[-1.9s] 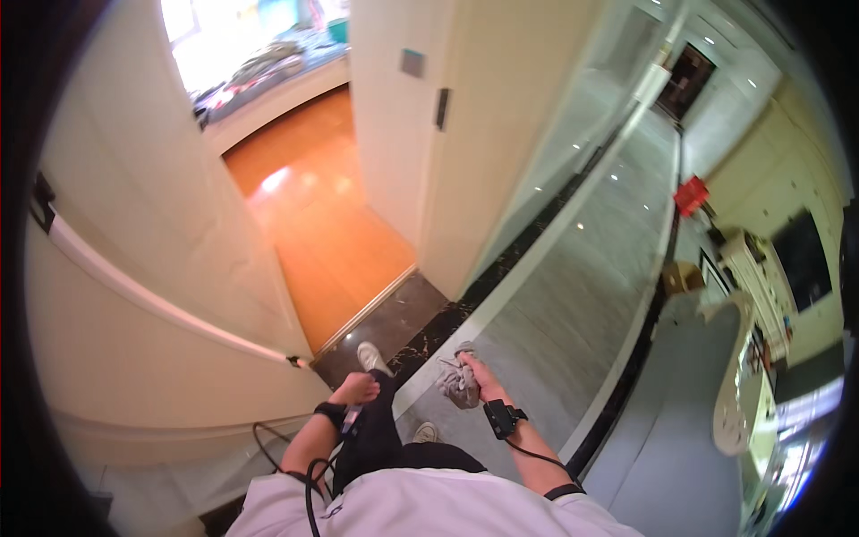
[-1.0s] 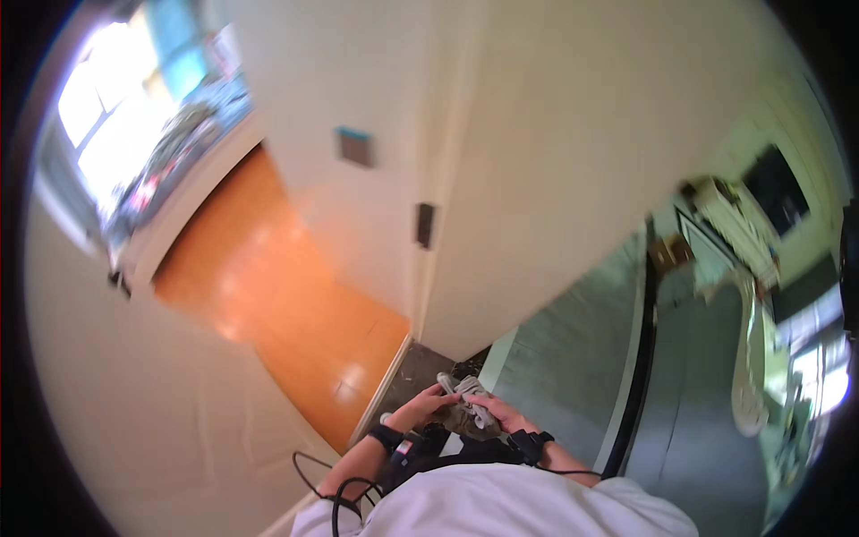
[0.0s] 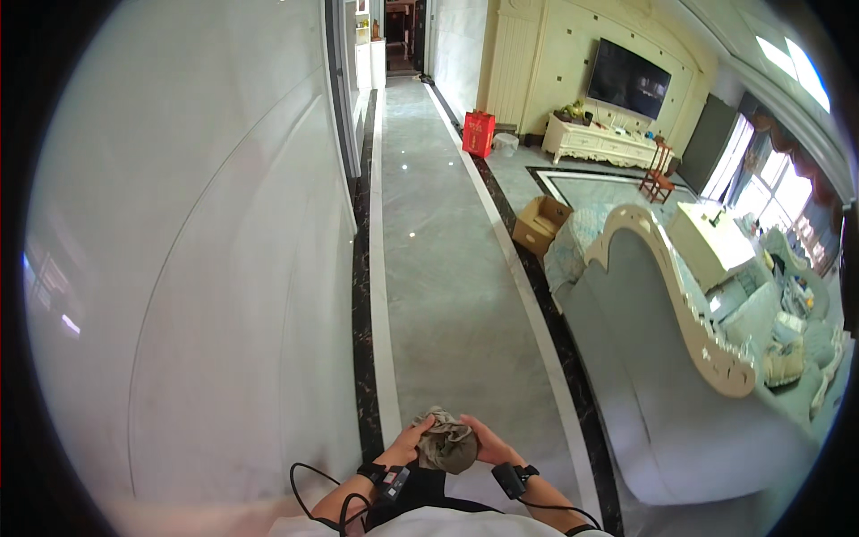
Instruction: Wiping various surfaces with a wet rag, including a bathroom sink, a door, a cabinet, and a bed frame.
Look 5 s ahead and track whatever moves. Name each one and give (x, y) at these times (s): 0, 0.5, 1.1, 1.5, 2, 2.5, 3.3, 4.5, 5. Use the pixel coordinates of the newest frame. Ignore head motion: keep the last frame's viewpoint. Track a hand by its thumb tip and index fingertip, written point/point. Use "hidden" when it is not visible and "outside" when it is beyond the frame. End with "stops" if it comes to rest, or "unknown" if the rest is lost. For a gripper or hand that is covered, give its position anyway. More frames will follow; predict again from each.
gray cloth rag: (447, 442) (470, 306) (440, 204) (419, 162) (405, 132) (377, 112) (306, 132) (262, 99) (264, 116)
left hand: (431, 416)/(441, 419) (463, 302)/(466, 299) (430, 209)/(421, 210) (414, 166)/(416, 170) (406, 127)/(406, 137) (370, 116)/(370, 116) (300, 139)/(298, 139) (257, 97)/(257, 97) (261, 118)/(264, 113)
right hand: (462, 417)/(446, 424) (496, 290)/(484, 295) (452, 182)/(445, 190) (420, 145)/(414, 151) (408, 124)/(404, 128) (383, 104)/(379, 108) (309, 122)/(306, 126) (274, 101)/(274, 104) (271, 98)/(271, 101)

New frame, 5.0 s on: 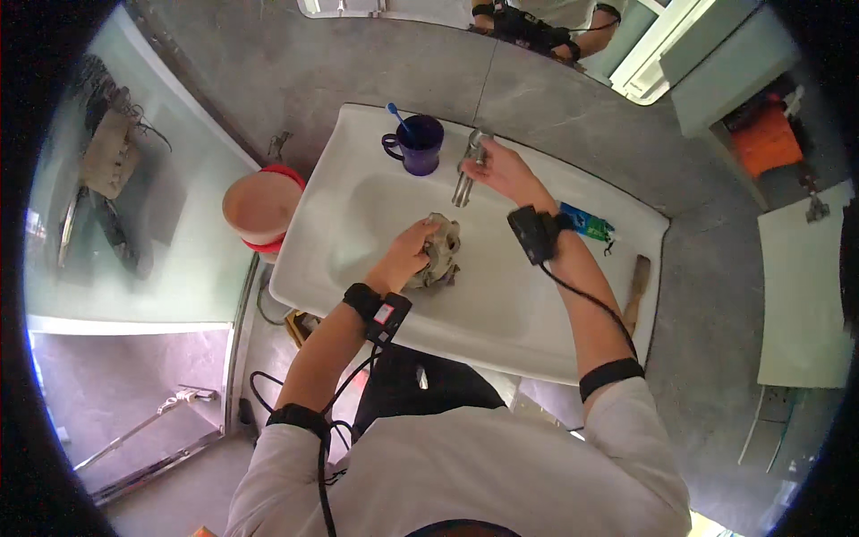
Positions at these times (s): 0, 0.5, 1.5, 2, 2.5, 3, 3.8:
gray cloth rag: (438, 251) (451, 243) (464, 239) (453, 241) stops
left hand: (421, 252)/(436, 226) (457, 238)/(464, 227) (459, 216)/(459, 214) (465, 241)/(464, 240) (453, 241)/(459, 243) (453, 238)/(460, 236) (448, 224)/(457, 231)
right hand: (485, 141)/(476, 155) (489, 140)/(476, 146) (477, 230)/(488, 227) (473, 221)/(465, 221) (467, 237)/(469, 229) (445, 234)/(451, 238) (450, 247)/(456, 230)

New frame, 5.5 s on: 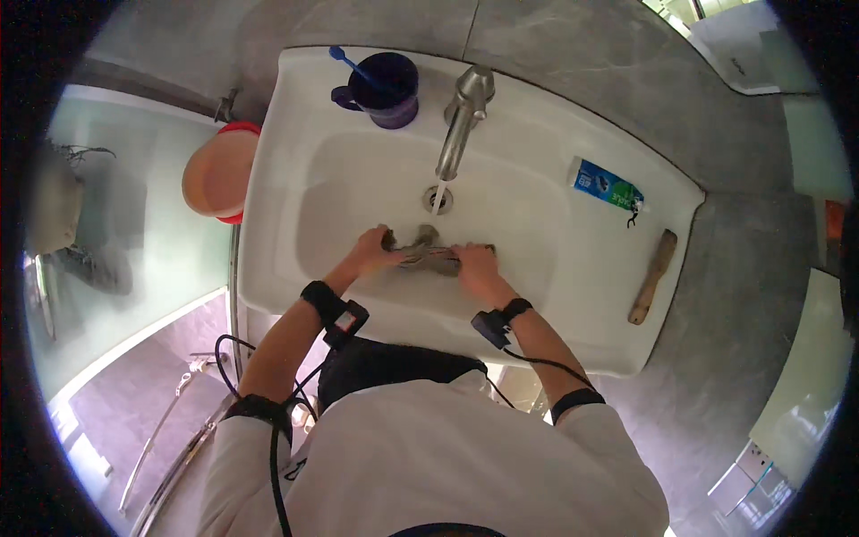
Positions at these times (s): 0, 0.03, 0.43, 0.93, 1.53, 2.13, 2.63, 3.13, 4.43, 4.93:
gray cloth rag: (434, 252) (437, 253) (441, 240) (456, 206) (455, 203) (455, 201) (457, 257) (411, 241) (410, 246) (438, 224)
left hand: (400, 260)/(388, 247) (404, 260)/(392, 248) (387, 257)/(377, 243) (377, 259)/(372, 250) (367, 263)/(364, 256) (355, 272)/(353, 264) (348, 276)/(339, 255) (351, 275)/(345, 257) (355, 274)/(351, 261) (433, 216)/(430, 203)
right hand: (456, 276)/(445, 253) (462, 275)/(452, 251) (469, 257)/(444, 235) (464, 222)/(443, 203) (459, 209)/(447, 192) (464, 210)/(448, 188) (438, 279)/(432, 251) (376, 261)/(364, 244) (436, 250)/(441, 239) (450, 204)/(442, 200)

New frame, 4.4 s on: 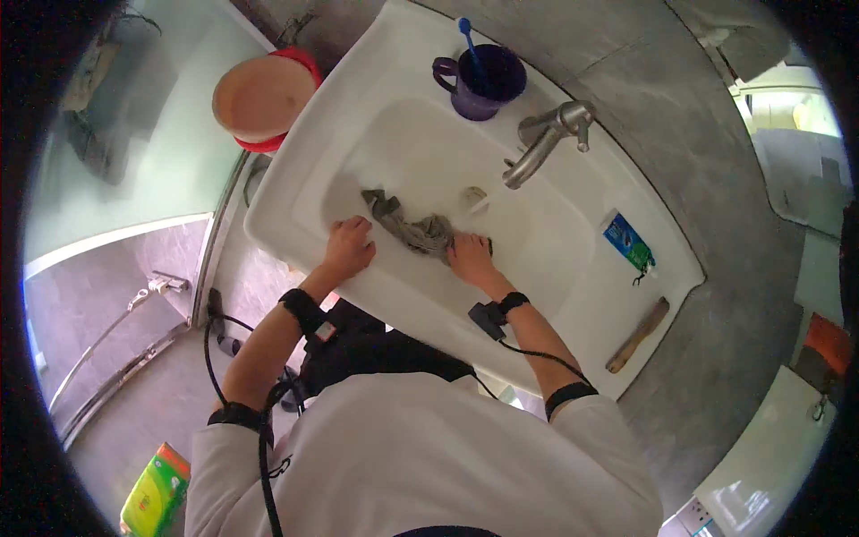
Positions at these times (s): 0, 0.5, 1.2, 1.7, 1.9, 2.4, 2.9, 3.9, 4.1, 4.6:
gray cloth rag: (428, 234) (475, 222) (417, 216) (420, 146) (388, 155) (426, 231) (486, 213) (531, 214) (513, 263) (371, 221)
left hand: (369, 243)/(370, 229) (474, 213)/(472, 199) (376, 221)/(377, 201) (348, 233)/(354, 208) (341, 233)/(341, 201) (343, 235)/(338, 204) (343, 233)/(338, 202) (345, 231)/(340, 206) (340, 231)/(336, 205) (326, 226)/(329, 201)
right hand: (454, 246)/(460, 237) (496, 208)/(486, 201) (397, 256)/(389, 233) (407, 134)/(429, 123) (359, 184)/(369, 156) (434, 286)/(428, 260) (503, 231)/(488, 221) (533, 270)/(540, 245) (485, 304)/(493, 285) (331, 261)/(333, 225)

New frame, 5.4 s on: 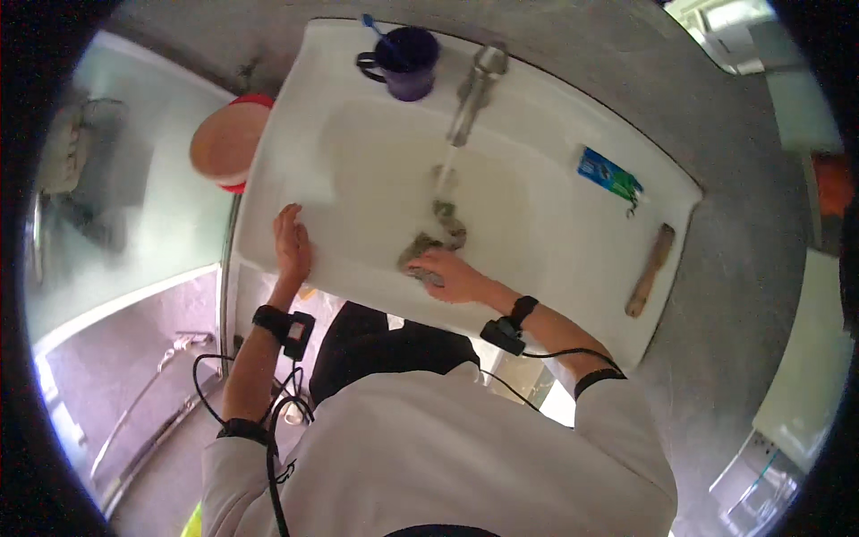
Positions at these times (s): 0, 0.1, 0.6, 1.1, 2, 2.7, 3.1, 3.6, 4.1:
gray cloth rag: (431, 243) (387, 239) (315, 174) (319, 67) (331, 225) (484, 237) (481, 233) (486, 220) (483, 218)
left hand: (303, 228)/(301, 207) (284, 227)/(282, 209) (267, 231)/(254, 216) (288, 235)/(276, 218) (302, 221)/(275, 203) (434, 211)/(437, 191) (438, 208)/(437, 191) (437, 194)/(433, 179) (427, 206)/(435, 191)
right hand: (430, 288)/(409, 267) (390, 282)/(364, 264) (282, 210)/(266, 196) (300, 61)/(311, 37) (349, 279)/(332, 267) (499, 268)/(482, 256) (503, 268)/(485, 255) (491, 260)/(479, 236) (486, 263)/(474, 240)

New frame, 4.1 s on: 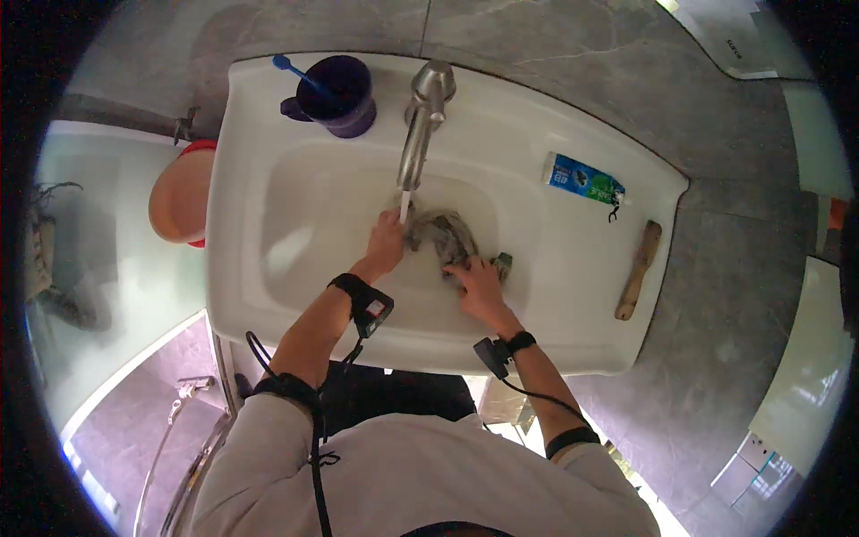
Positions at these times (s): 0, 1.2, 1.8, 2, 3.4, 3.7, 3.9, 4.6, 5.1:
gray cloth rag: (455, 243) (414, 208) (508, 140) (477, 151) (563, 271) (590, 219) (608, 187) (626, 177) (604, 159)
blue-green toothpaste tube: (585, 180) (585, 180) (585, 180) (585, 180) (553, 171) (503, 176) (497, 183) (489, 189) (480, 196)
left hand: (395, 236)/(401, 218) (415, 208)/(419, 201) (411, 215)/(418, 215) (398, 220)/(407, 219) (599, 207)/(604, 177) (552, 196)/(559, 172) (548, 198)/(555, 174) (537, 197)/(539, 177) (535, 198)/(529, 182)
right hand: (465, 290)/(449, 268) (417, 203)/(420, 184) (481, 133)/(506, 110) (456, 147)/(454, 121) (539, 273)/(576, 269) (580, 217)/(606, 218) (608, 182)/(632, 187) (629, 168)/(658, 163) (583, 149)/(603, 126)

